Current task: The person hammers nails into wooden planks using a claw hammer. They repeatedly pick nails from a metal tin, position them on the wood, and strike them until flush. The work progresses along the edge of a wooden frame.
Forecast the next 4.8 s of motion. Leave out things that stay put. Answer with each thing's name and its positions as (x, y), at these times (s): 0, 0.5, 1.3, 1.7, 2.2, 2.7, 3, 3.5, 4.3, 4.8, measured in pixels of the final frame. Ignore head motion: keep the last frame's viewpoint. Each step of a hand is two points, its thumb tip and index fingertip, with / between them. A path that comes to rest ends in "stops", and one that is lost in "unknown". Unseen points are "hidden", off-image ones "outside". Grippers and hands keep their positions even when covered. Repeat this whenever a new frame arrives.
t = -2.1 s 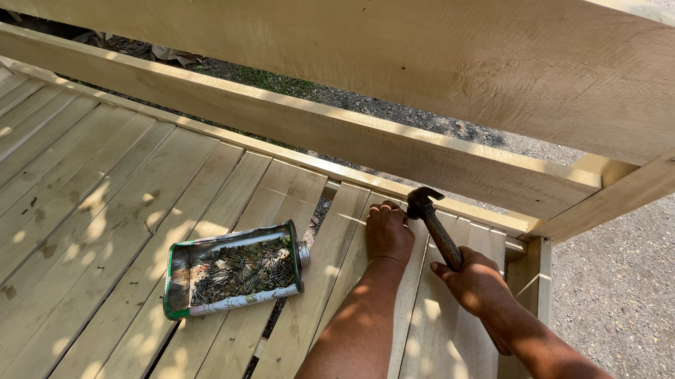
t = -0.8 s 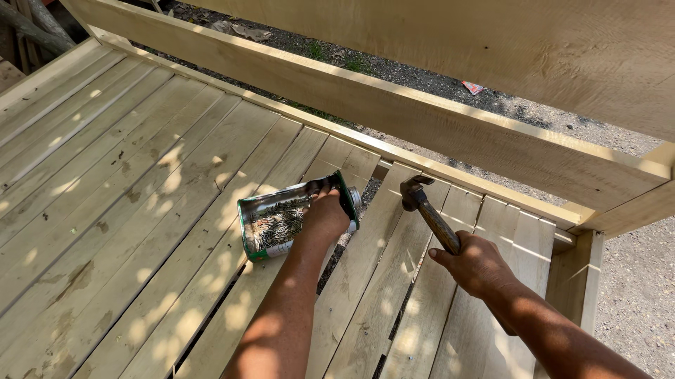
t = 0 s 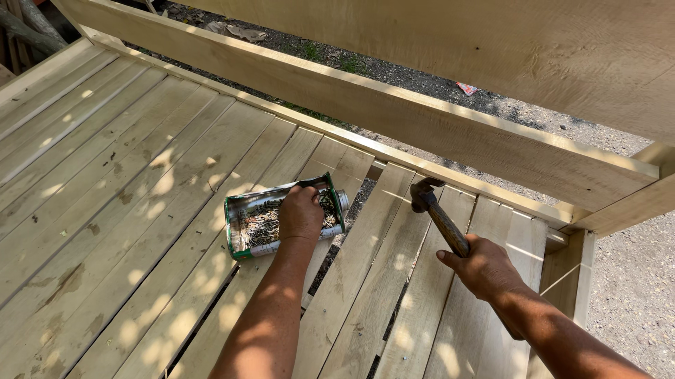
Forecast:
claw hammer with wooden handle: (450, 231) (453, 227) (466, 217) (477, 207) (482, 197) (476, 204) (475, 205) (474, 203) (469, 195) (465, 199)
small steel nail: hidden hidden (306, 179) (380, 152) (426, 171) (435, 169) (436, 169) (437, 169) (434, 170) (431, 172)
left hand: (317, 195)/(317, 192) (317, 198)/(317, 190) (310, 183)/(311, 172) (383, 153)/(384, 151) (428, 172)/(427, 172) (433, 169)/(430, 170) (434, 167)/(431, 168) (434, 168)/(430, 168) (435, 172)/(428, 171) (432, 170)/(427, 174)
right hand: (437, 252)/(458, 268) (441, 247)/(460, 265) (454, 240)/(468, 253) (460, 225)/(475, 238) (465, 214)/(477, 228) (464, 220)/(473, 235) (460, 221)/(473, 234) (461, 220)/(475, 234) (455, 211)/(468, 223) (453, 217)/(466, 231)

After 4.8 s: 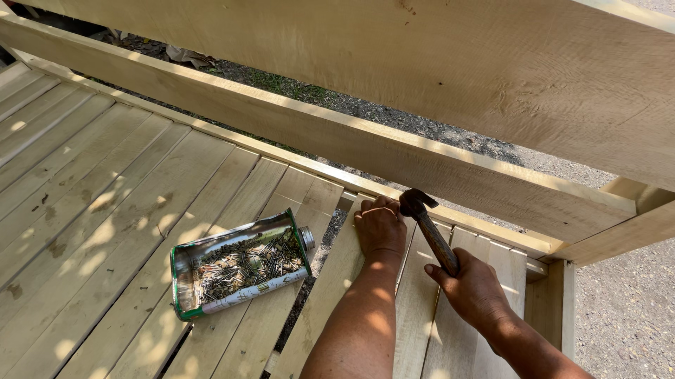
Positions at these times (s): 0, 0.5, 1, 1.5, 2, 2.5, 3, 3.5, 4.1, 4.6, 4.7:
small steel nail: (401, 210) (404, 211) (402, 214) (399, 216) (385, 209) (372, 201) (391, 202) (398, 209) (404, 208) stops
left hand: (402, 208)/(398, 211) (403, 212)/(399, 211) (400, 210)/(396, 213) (389, 223)/(392, 220) (399, 220)/(400, 217) (370, 202)/(377, 198) (390, 201)/(397, 202) (400, 204)/(399, 204) (402, 204)/(401, 204) stops

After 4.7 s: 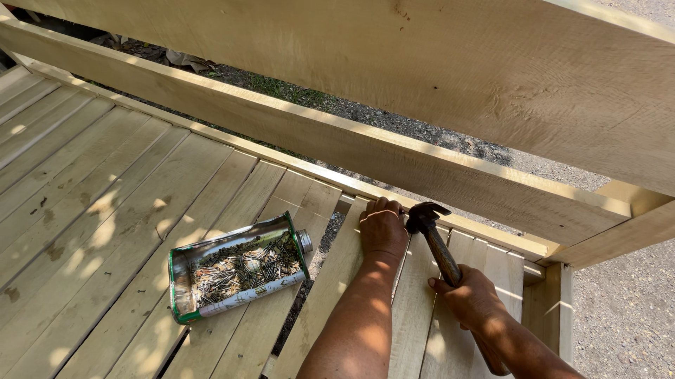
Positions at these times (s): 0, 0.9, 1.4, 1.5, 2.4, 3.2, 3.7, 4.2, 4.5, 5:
claw hammer with wooden handle: (443, 256) (432, 249) (426, 240) (425, 232) (430, 243) (427, 247) (422, 244) (426, 251) (423, 252) (420, 258)
left hand: (402, 210)/(399, 210) (399, 214)/(395, 215) (382, 224)/(385, 223) (381, 224)/(384, 223) (383, 227)/(385, 224) stops
right hand: (429, 279)/(444, 289) (420, 268)/(433, 283) (416, 262)/(433, 275) (415, 258)/(429, 268) (413, 261)/(425, 267) (413, 268)/(427, 275) (413, 267)/(425, 280) (416, 271)/(427, 282) (412, 272)/(426, 283) (408, 280)/(427, 287)

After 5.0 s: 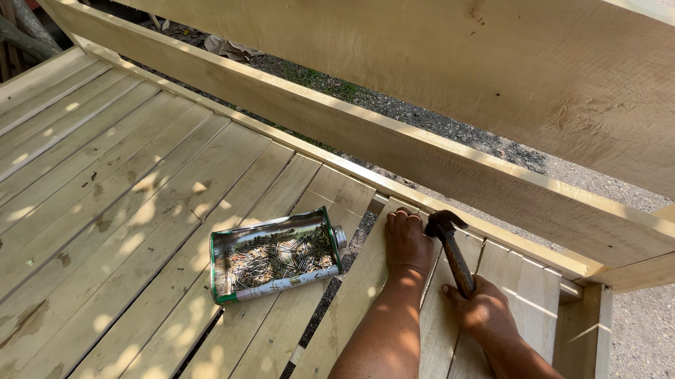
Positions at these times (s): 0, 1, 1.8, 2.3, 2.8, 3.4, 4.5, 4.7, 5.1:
claw hammer with wooden handle: (458, 264) (471, 258) (444, 285) (443, 285) (443, 286) (443, 284) (441, 275) (442, 261) (450, 263)
small steel nail: hidden hidden hidden hidden hidden hidden (305, 221) (308, 219) (393, 200)
left hand: (425, 230)/(420, 226) (421, 239)/(423, 233) (320, 243)/(315, 228) (321, 243)/(315, 237) (315, 258)/(314, 244) (310, 236)/(310, 228) (310, 228)/(309, 215) (306, 220)/(309, 213) (391, 199)/(392, 197)
right hand: (444, 285)/(462, 294) (460, 281)/(477, 291) (434, 311)/(451, 318) (433, 314)/(450, 322) (432, 313)/(450, 322) (432, 311)/(449, 321) (430, 300)/(447, 310) (431, 285)/(449, 292) (437, 282)/(450, 294)

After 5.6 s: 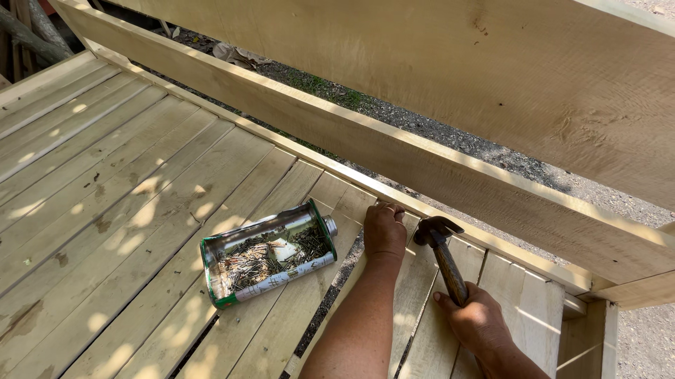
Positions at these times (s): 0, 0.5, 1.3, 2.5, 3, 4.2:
claw hammer with wooden handle: (450, 273) (449, 272) (449, 271) (438, 240) (436, 244) (432, 241)
left hand: (400, 212)/(401, 212) (401, 211)/(400, 210) (404, 212)/(402, 212) (403, 211)/(400, 213) (400, 214)/(400, 214) (386, 240)/(388, 232)
right hand: (436, 293)/(450, 305) (436, 293)/(451, 310) (436, 292)/(452, 309) (427, 258)/(439, 274) (425, 267)/(445, 282) (422, 265)/(439, 277)

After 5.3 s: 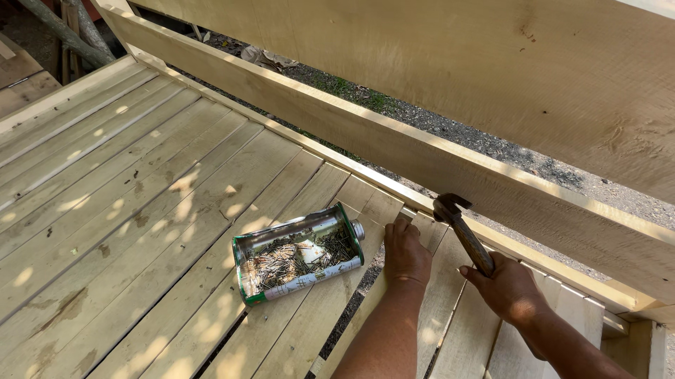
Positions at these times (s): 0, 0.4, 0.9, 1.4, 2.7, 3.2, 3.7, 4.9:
claw hammer with wooden handle: (474, 246) (471, 275) (473, 270) (477, 271) (486, 255) (477, 292) (474, 275) (441, 292)
left hand: (418, 245)/(420, 237) (411, 237)/(414, 229) (398, 230)/(407, 225) (397, 229)/(408, 223) (401, 228)/(411, 224) (393, 225)/(405, 218) (395, 225)/(407, 219) (350, 259)/(337, 237)
right hand: (461, 270)/(482, 288) (474, 293)/(491, 300) (496, 278)/(494, 280) (496, 273)/(491, 273) (475, 274)/(493, 276) (490, 297)/(483, 281) (497, 276)/(490, 276) (445, 315)/(449, 283)

